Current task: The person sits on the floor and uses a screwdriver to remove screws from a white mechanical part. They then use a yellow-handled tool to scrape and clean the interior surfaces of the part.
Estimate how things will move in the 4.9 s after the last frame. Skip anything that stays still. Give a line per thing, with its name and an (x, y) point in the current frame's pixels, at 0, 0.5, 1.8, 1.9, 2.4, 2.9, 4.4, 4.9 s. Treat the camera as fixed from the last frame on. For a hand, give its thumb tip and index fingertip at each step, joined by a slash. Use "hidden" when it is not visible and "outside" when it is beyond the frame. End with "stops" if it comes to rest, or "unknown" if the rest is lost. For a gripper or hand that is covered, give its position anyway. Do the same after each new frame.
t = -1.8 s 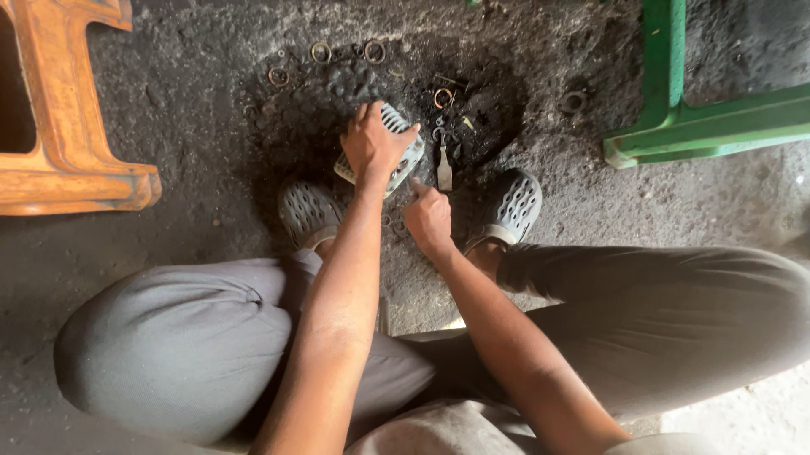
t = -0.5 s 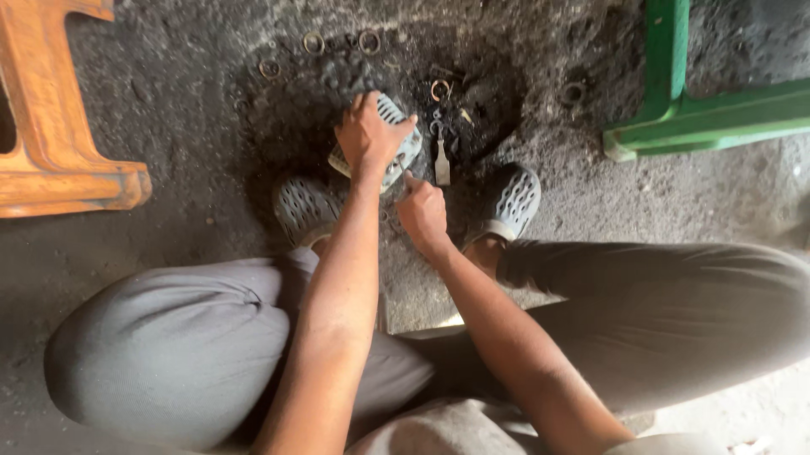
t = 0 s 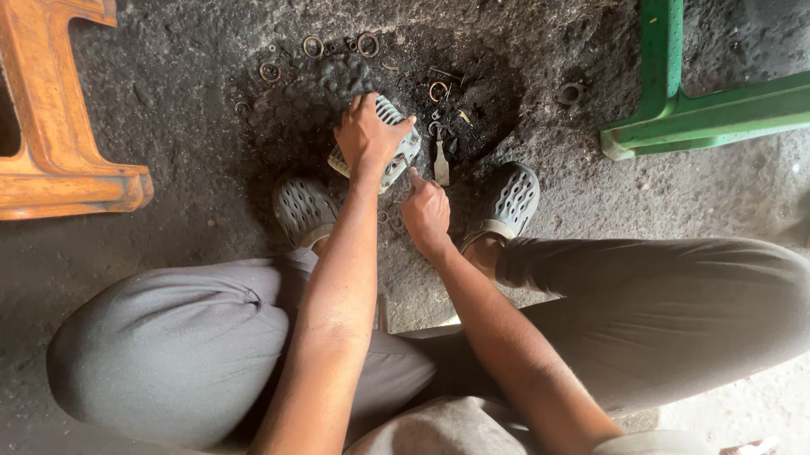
white finned metal cylinder head: (376, 144) (377, 147) (380, 145) (380, 150) (379, 147) (385, 144) (362, 152) (362, 148)
screwdriver with green and yellow handle: (418, 185) (428, 173) (400, 194) (400, 197) (400, 196) (404, 213) (387, 199) (384, 199)
left hand: (411, 123)/(374, 98) (409, 130)/(378, 105) (416, 141)/(396, 108) (416, 142)/(396, 107) (413, 138)/(392, 104) (403, 125)/(369, 95) (337, 118)/(318, 118) (337, 119)/(323, 116)
right hand: (413, 183)/(411, 178) (421, 183)/(422, 174) (403, 198)/(395, 190) (400, 195)/(394, 190) (401, 196)/(390, 184) (397, 196)/(391, 193) (379, 206)/(376, 212) (381, 213)/(383, 213)

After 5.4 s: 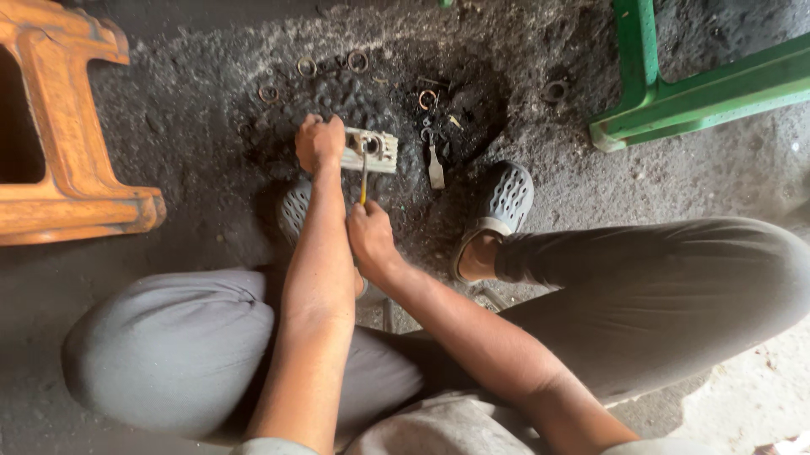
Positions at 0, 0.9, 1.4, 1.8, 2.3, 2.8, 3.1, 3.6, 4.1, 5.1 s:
white finned metal cylinder head: (359, 149) (357, 148) (353, 145) (354, 146) (354, 142) (348, 142) (362, 139) (354, 139) (350, 137) (349, 135)
screwdriver with green and yellow handle: (363, 196) (376, 191) (374, 182) (381, 190) (379, 186) (369, 185) (377, 178) (377, 183) (369, 179) (369, 175)
left hand: (331, 121)/(322, 119) (331, 120)/(321, 120) (327, 117)/(324, 115) (330, 114)/(327, 110) (327, 115)/(326, 115) (326, 96)/(311, 108) (340, 106)/(327, 113) (334, 103)/(322, 110) stops
right hand: (362, 204)/(359, 203) (374, 204)/(375, 204) (368, 187)/(364, 200) (376, 205)/(383, 198) (375, 205)/(379, 200) (363, 199)/(369, 204) (367, 186)/(367, 202) (370, 202)/(382, 191) (364, 195)/(368, 198) (366, 197)/(372, 195)

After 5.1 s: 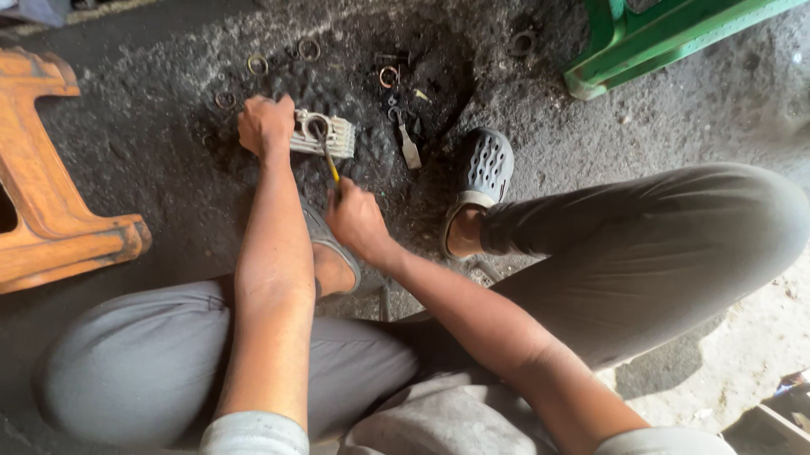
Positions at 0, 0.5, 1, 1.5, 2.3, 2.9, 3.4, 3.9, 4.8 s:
screwdriver with green and yellow handle: (334, 171) (338, 171) (342, 168) (341, 170) (335, 158) (341, 172) (342, 187) (334, 185) (330, 176)
left hand: (285, 103)/(276, 112) (284, 105)/(277, 114) (282, 103)/(274, 110) (285, 103)/(279, 110) (280, 100)/(270, 109) (277, 118)/(274, 130) (272, 131)/(266, 141) stops
right hand: (334, 194)/(342, 191) (337, 189)/(343, 188) (344, 187)/(348, 183) (341, 188)/(347, 189) (335, 174)/(343, 176) (337, 183)/(345, 189) (339, 209)/(348, 207) (329, 205)/(337, 206) (330, 199)/(337, 197)

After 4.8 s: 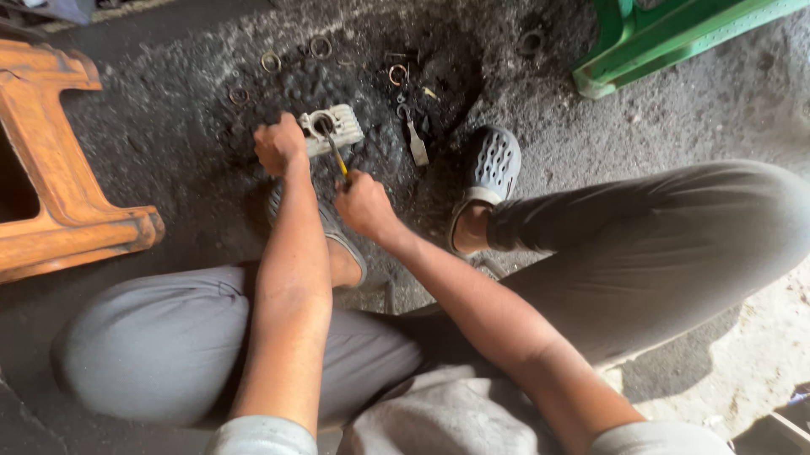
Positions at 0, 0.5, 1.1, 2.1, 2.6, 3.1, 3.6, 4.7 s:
white finned metal cylinder head: (321, 133) (322, 144) (322, 137) (327, 143) (324, 143) (349, 154) (368, 147) (366, 143)
screwdriver with green and yellow handle: (343, 168) (348, 180) (353, 170) (350, 173) (352, 177) (380, 157) hidden (393, 123)
left hand: (287, 125)/(281, 136) (286, 125)/(284, 137) (287, 126)/(280, 136) (290, 124)/(284, 135) (289, 124)/(284, 136) (330, 115)/(325, 120) (373, 105)/(351, 87) (361, 89)/(354, 83)
right hand: (342, 190)/(349, 190) (346, 190)/(353, 183) (350, 184)/(356, 182) (348, 187)/(355, 189) (352, 191)/(357, 186) (391, 156)/(394, 156) (401, 115)/(407, 121) (403, 111)/(408, 107)

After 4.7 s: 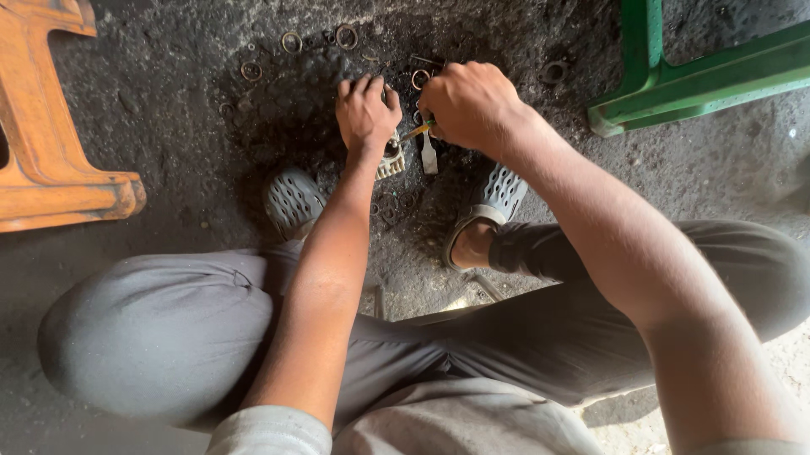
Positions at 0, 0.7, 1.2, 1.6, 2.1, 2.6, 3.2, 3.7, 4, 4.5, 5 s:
white finned metal cylinder head: (381, 142) (381, 140) (380, 137) (378, 137) (378, 138) (381, 133) (378, 135) (377, 137) (371, 125) (365, 115) (367, 118)
screwdriver with green and yellow handle: (421, 129) (429, 124) (448, 134) (448, 137) (443, 153) (447, 141) (442, 141) (441, 147) (433, 146) (418, 147) (425, 145)
left hand: (385, 84)/(379, 76) (385, 82)/(378, 75) (382, 81)/(377, 72) (380, 81)/(376, 71) (375, 80)/(370, 70) (373, 80)/(365, 71) (378, 85)/(374, 78) (380, 78)/(374, 71) (369, 69)/(362, 62) (358, 61)/(350, 56) (362, 58)/(354, 63)
right hand: (435, 118)/(440, 115) (440, 125)/(441, 111) (455, 137)/(463, 124) (453, 144)/(461, 130) (458, 153)/(464, 147) (453, 150)/(461, 138) (442, 145)/(459, 138) (444, 147)/(471, 146) (439, 150)/(452, 156) (430, 151)/(445, 159) (431, 153)/(437, 161)

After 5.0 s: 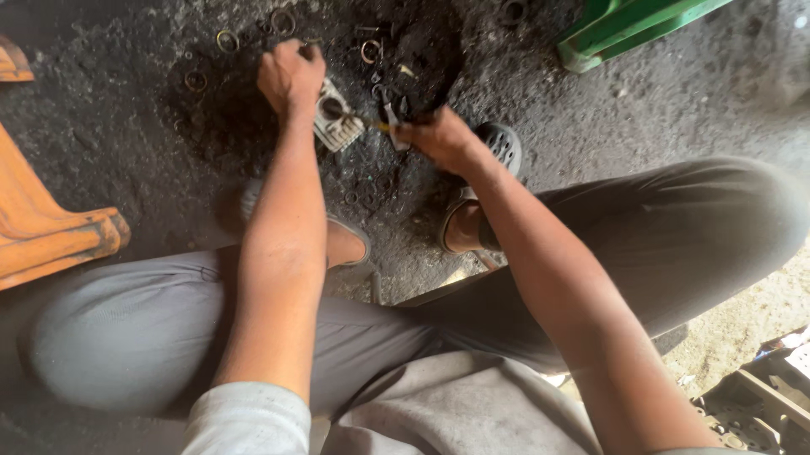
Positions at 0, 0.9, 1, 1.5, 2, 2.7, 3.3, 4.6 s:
screwdriver with green and yellow handle: (385, 128) (379, 124) (378, 131) (384, 127) (382, 112) (385, 115) (375, 120) (364, 159)
left hand: (308, 50)/(302, 56) (302, 47)/(298, 57) (304, 46)/(298, 56) (303, 45)/(290, 44) stops
right hand: (392, 135)/(401, 142) (384, 130)/(401, 130) (389, 136)/(402, 146) (388, 125)/(410, 126) (385, 117)/(403, 119) (388, 115)/(405, 110) (381, 129)/(398, 136) (366, 164)/(376, 191)

